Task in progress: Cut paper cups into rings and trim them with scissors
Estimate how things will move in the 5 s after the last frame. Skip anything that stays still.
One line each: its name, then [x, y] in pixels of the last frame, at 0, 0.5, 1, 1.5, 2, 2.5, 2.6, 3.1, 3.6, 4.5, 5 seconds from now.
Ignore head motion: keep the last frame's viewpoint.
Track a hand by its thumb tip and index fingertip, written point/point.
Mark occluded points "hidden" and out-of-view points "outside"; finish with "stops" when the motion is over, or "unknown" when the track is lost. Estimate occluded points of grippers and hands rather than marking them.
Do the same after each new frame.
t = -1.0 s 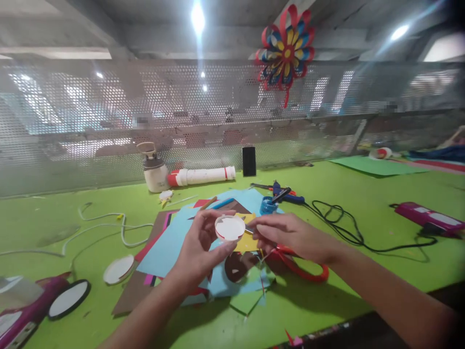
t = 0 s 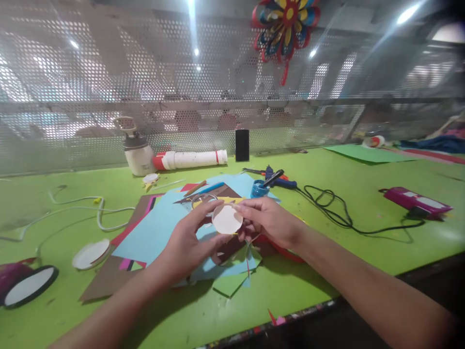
white round paper cup bottom: [227, 219] [227, 220] [225, 220] [225, 217] [224, 216] [224, 215] [224, 215] [224, 214] [224, 215] [222, 214] [219, 229]
left hand: [231, 234]/[224, 205] [228, 235]/[225, 206] [229, 232]/[220, 209] [229, 232]/[220, 204] [226, 229]/[220, 206] [228, 226]/[224, 207] [228, 226]/[223, 209] [227, 226]/[224, 209] [229, 230]/[224, 208] [225, 228]/[221, 204] [222, 229]/[225, 210]
right hand: [232, 208]/[226, 213] [232, 210]/[225, 212] [233, 206]/[227, 214] [232, 208]/[225, 211] [232, 208]/[227, 213] [233, 207]/[228, 214] [233, 207]/[227, 215] [232, 208]/[226, 215] [232, 207]/[226, 213] [231, 208]/[225, 207] [224, 219]/[221, 214]

